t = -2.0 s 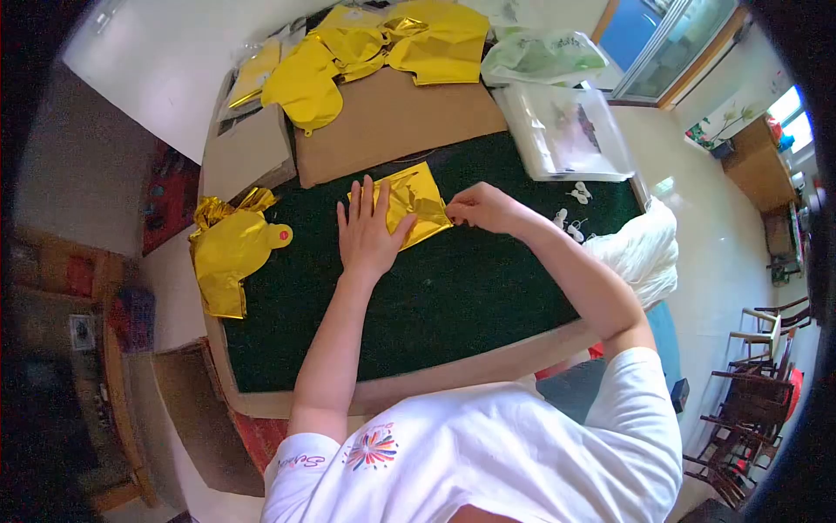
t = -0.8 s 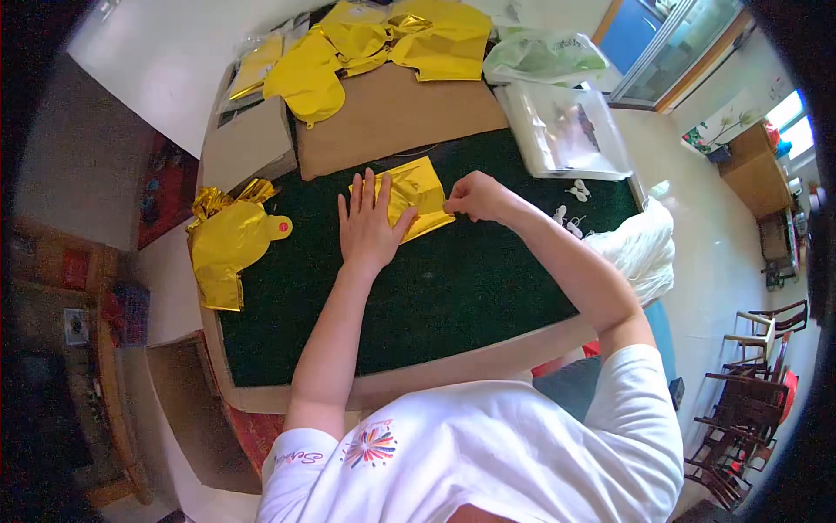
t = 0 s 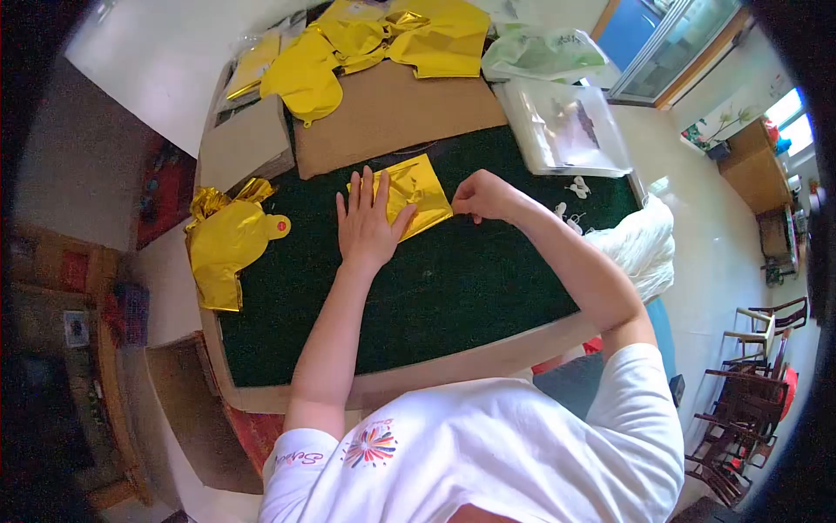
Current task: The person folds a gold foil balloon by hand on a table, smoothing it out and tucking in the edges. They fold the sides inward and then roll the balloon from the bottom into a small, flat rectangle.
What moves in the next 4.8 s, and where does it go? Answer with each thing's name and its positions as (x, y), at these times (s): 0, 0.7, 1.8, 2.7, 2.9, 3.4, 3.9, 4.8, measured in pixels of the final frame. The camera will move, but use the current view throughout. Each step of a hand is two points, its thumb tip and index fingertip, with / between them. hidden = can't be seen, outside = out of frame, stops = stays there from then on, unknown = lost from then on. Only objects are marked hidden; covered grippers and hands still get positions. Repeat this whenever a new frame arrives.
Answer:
right hand: (454, 209)/(457, 210) (447, 208)/(451, 213) (443, 212)/(450, 204) (444, 209)/(453, 207) (443, 213)/(454, 212) (429, 221)/(429, 186) (402, 191)/(406, 156) (403, 193)/(405, 157)

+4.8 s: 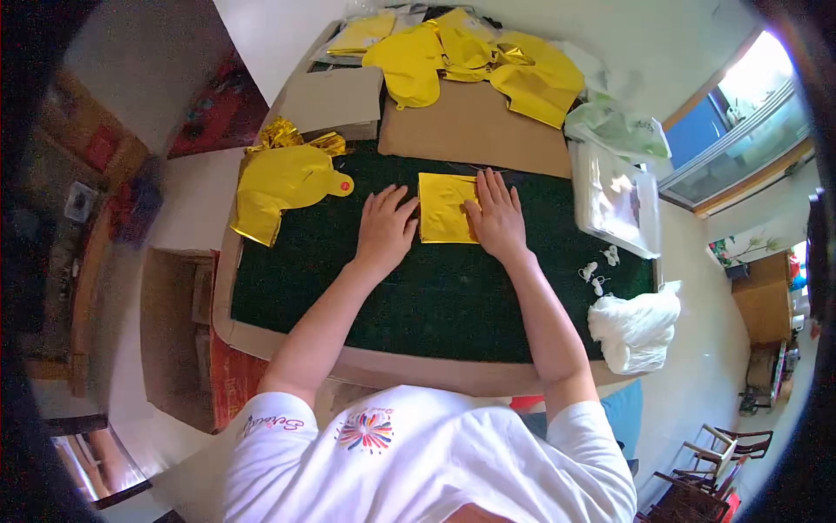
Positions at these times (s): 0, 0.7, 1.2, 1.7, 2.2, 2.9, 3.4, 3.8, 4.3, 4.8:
left hand: (410, 221)/(412, 200) (413, 224)/(417, 214) (417, 234)/(420, 226) (419, 190)/(401, 167) (415, 201)/(408, 195) (426, 197)/(418, 203) (424, 204)/(412, 206) (431, 223)/(432, 199) (412, 214)/(404, 187) (397, 237)/(414, 223)
right hand: (468, 202)/(480, 173) (469, 201)/(475, 169) (444, 221)/(450, 183) stops

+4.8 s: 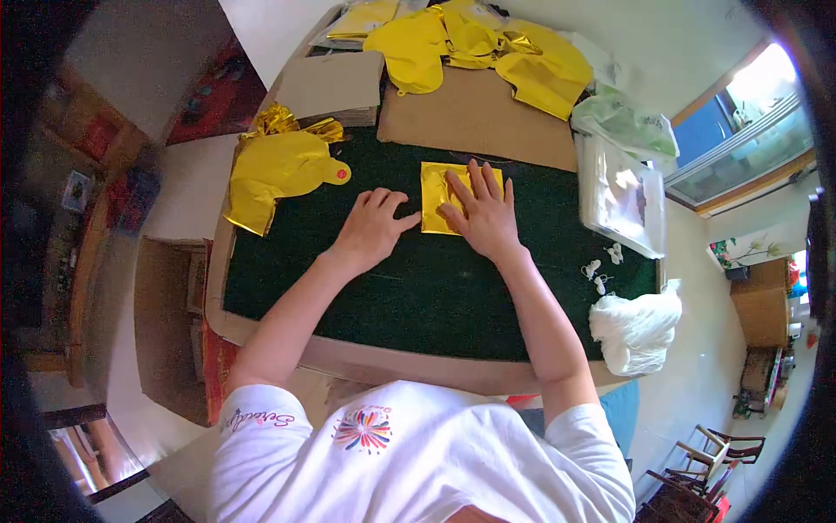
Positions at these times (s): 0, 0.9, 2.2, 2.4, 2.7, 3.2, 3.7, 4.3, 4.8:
left hand: (395, 227)/(413, 213) (423, 210)/(411, 211) (412, 211)/(412, 185) (421, 219)/(423, 210) (414, 202)/(406, 205) (420, 217)/(415, 228) (421, 221)/(418, 230) (420, 208)/(419, 202) (425, 171)/(422, 175)

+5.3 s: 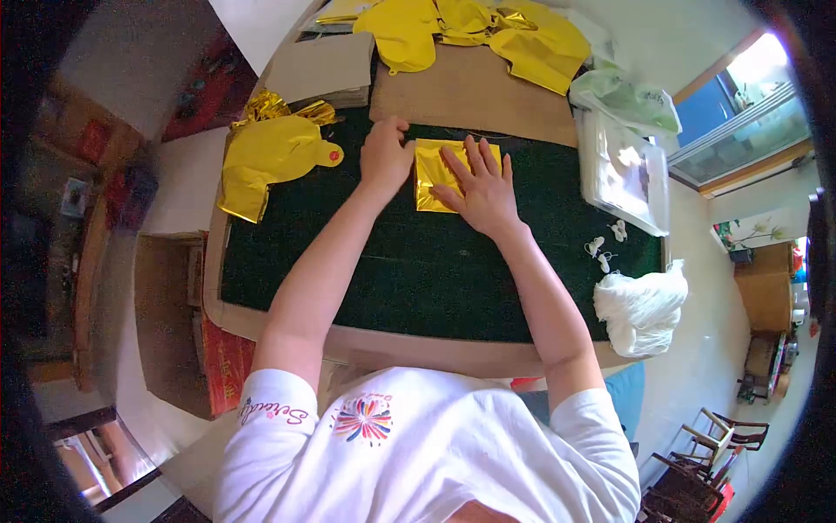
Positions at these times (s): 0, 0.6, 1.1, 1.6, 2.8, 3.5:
left hand: (409, 138)/(404, 132) (402, 190)/(404, 166) (411, 203)/(415, 190) (412, 200)/(419, 184) (438, 175)/(437, 140) (400, 128)/(397, 103)
right hand: (437, 189)/(448, 149) (451, 179)/(448, 148) (445, 182)/(447, 147) (438, 179)/(431, 146) (477, 156)/(479, 119) (494, 164)/(502, 131)

